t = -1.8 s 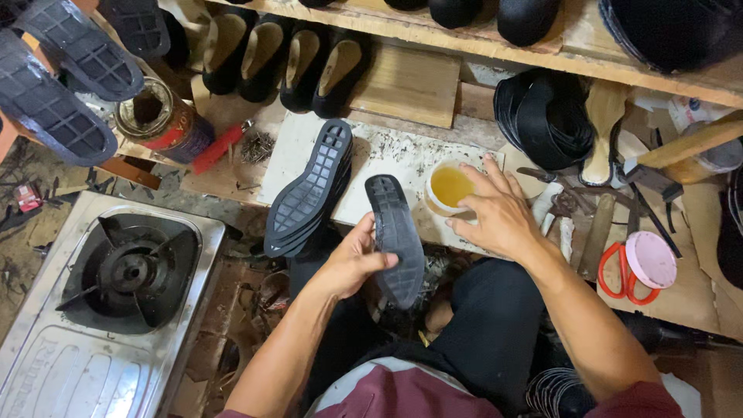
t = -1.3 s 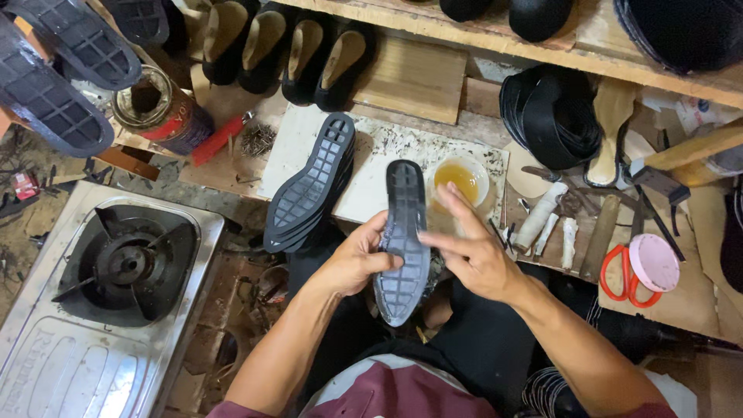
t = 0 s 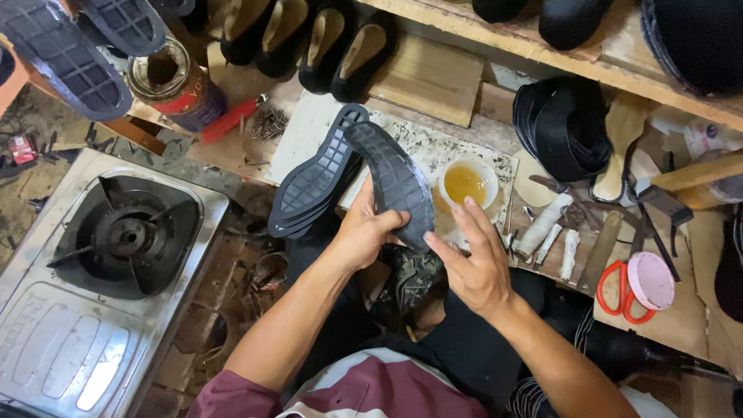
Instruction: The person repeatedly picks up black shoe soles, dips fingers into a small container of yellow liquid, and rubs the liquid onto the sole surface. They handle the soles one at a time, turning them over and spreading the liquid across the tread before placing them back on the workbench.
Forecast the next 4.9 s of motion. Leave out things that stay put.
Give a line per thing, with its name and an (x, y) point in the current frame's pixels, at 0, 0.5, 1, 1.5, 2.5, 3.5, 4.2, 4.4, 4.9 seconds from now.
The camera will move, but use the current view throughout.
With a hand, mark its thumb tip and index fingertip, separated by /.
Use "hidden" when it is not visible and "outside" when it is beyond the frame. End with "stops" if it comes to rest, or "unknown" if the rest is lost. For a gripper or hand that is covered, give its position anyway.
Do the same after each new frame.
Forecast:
black rubber shoe sole: (396, 180) (403, 194) (399, 188) (388, 268) (385, 255) (385, 246) (387, 237) (384, 240) (402, 226)
left hand: (406, 216)/(396, 160) (411, 227)/(403, 171) (417, 234)/(400, 173) (352, 234)/(418, 236) (329, 223)/(413, 212) (320, 221)/(395, 194) (335, 202)/(393, 188) (336, 204)/(389, 196) (328, 204)/(406, 184)
right hand: (449, 244)/(427, 234) (461, 242)/(435, 235) (455, 240)/(456, 215) (451, 243)/(435, 206) (397, 282)/(394, 256) (469, 207)/(458, 203) (422, 249)/(422, 238) (457, 216)/(465, 205) (414, 254)/(403, 222)

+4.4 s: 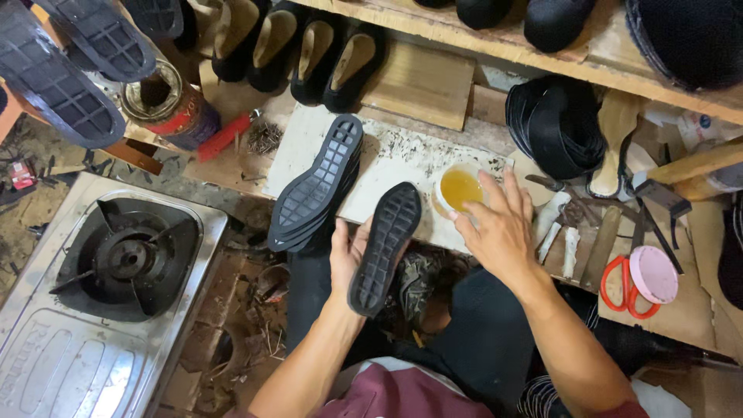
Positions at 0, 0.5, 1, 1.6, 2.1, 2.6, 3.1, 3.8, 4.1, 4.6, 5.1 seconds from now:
black rubber shoe sole: (385, 247) (403, 233) (397, 227) (410, 244) (293, 98) (240, 24) (240, 43) stops
black rubber shoe sole: (318, 179) (318, 179) (318, 179) (318, 179) (318, 179) (318, 179) (318, 179) (320, 172) (334, 273) (353, 350) (388, 245)
left hand: (336, 216)/(388, 205) (327, 218)/(404, 193) (324, 209)/(395, 183) (379, 239)/(408, 218) (267, 79)/(280, 45) outside (268, 29)/outside (308, 220)/(286, 201) (320, 247)/(318, 242) (368, 317)/(376, 311) (395, 237)/(409, 226)
right hand: (457, 221)/(464, 209) (416, 264)/(404, 232) (396, 322)/(381, 277) (478, 238)/(467, 203) (445, 293)/(446, 263) (425, 284)/(435, 256) (424, 288)/(427, 261) (472, 232)/(478, 214) (442, 228)/(457, 192) (469, 221)/(484, 224) (436, 266)/(430, 237)

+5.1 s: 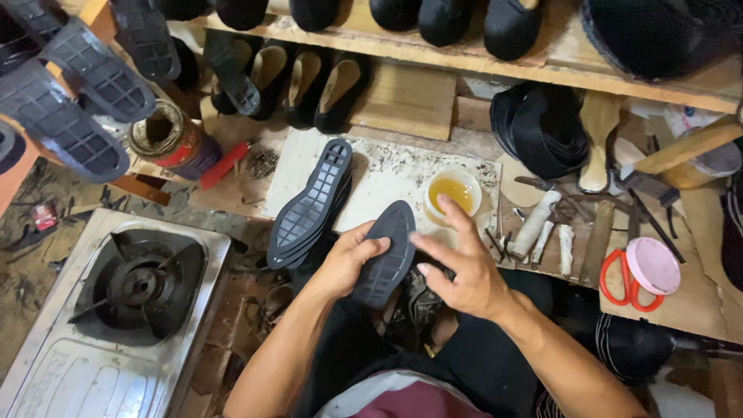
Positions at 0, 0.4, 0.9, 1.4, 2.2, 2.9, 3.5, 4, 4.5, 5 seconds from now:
black rubber shoe sole: (385, 254) (405, 277) (407, 238) (409, 248) (380, 229) (403, 226) (384, 198) (390, 212) (421, 260) (390, 253)
left hand: (385, 243)/(399, 232) (410, 260)/(425, 248) (403, 221)/(412, 207) (400, 258)/(414, 231) (382, 260)/(388, 226) (394, 244)/(408, 213) (386, 217)/(390, 191) (383, 244)/(392, 209) (423, 268)/(427, 228) (392, 249)/(402, 208)
right hand: (425, 267)/(414, 239) (466, 235)/(440, 223) (432, 271)/(437, 235) (443, 253)/(426, 234) (453, 223)/(461, 211) (436, 254)/(419, 247) (441, 245)/(419, 241) (455, 227)/(467, 175) (429, 207)/(430, 181) (442, 217)/(448, 196)

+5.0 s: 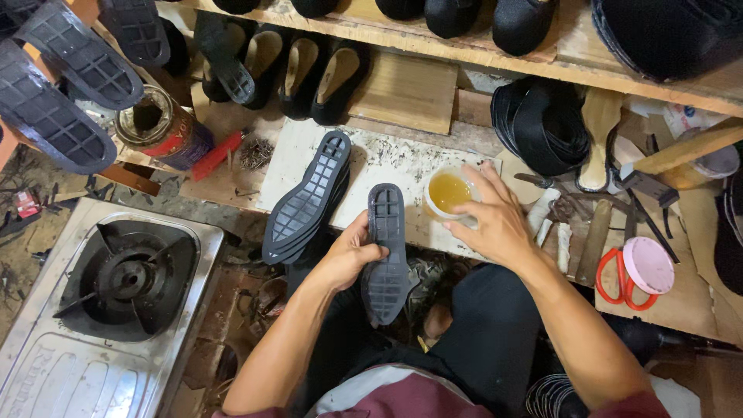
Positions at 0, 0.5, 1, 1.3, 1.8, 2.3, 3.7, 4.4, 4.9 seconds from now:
black rubber shoe sole: (385, 254) (398, 264) (400, 238) (399, 244) (394, 237) (395, 230) (444, 282) (641, 265) (560, 223)
left hand: (389, 252)/(399, 211) (401, 260)/(421, 213) (404, 236)/(411, 205) (397, 259)/(414, 214) (392, 259)/(398, 210) (396, 259)/(402, 210) (421, 326)/(454, 284) (617, 255)/(610, 244) (585, 196)/(568, 210)
right hand: (440, 221)/(446, 200) (441, 222)/(413, 197) (428, 260)/(423, 232) (440, 256)/(420, 238) (444, 255)/(425, 248) (440, 249)/(418, 237) (528, 243)/(536, 193) (729, 296)/(739, 195) (618, 316)/(618, 237)

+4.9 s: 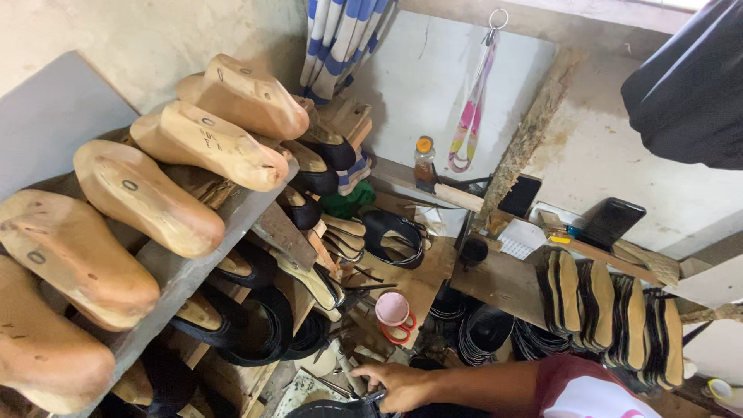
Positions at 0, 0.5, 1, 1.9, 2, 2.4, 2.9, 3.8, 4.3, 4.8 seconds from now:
black rubber shoe sole: (337, 410) (307, 417) outside outside outside outside outside outside outside outside
left hand: (326, 397)/(334, 376) outside/(295, 394) outside outside outside outside outside outside outside outside
right hand: (385, 411)/(354, 373) outside/(327, 396) outside outside outside outside outside outside outside outside

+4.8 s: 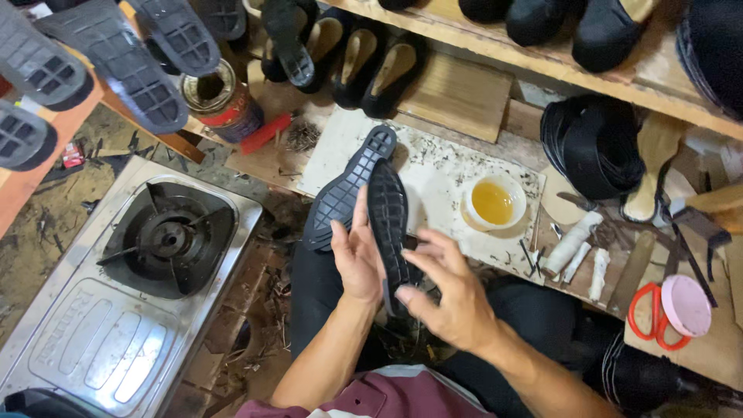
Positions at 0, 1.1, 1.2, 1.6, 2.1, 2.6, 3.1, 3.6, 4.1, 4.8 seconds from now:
black rubber shoe sole: (391, 232) (324, 37) (320, 32) (314, 35) (324, 51) stops
black rubber shoe sole: (346, 188) (346, 188) (346, 188) (346, 188) (346, 188) (343, 180) (369, 264) (397, 279) (402, 278) (409, 257)
left hand: (331, 220)/(372, 185) (300, 245)/(271, 215) (298, 240)/(268, 209) (301, 236)/(273, 206) (299, 239)/(274, 209) (305, 242)/(278, 213) (361, 282)/(337, 238) (400, 278)/(403, 259) (407, 259)/(419, 238) (413, 248)/(423, 228)
right hand: (404, 297)/(408, 256) (278, 36)/outside (270, 41)/outside (264, 53)/outside (289, 69)/(273, 27) (307, 204)/(277, 172) (368, 253)/(363, 204) (467, 239)/(488, 211) (462, 279)/(457, 252) (463, 284)/(447, 275)

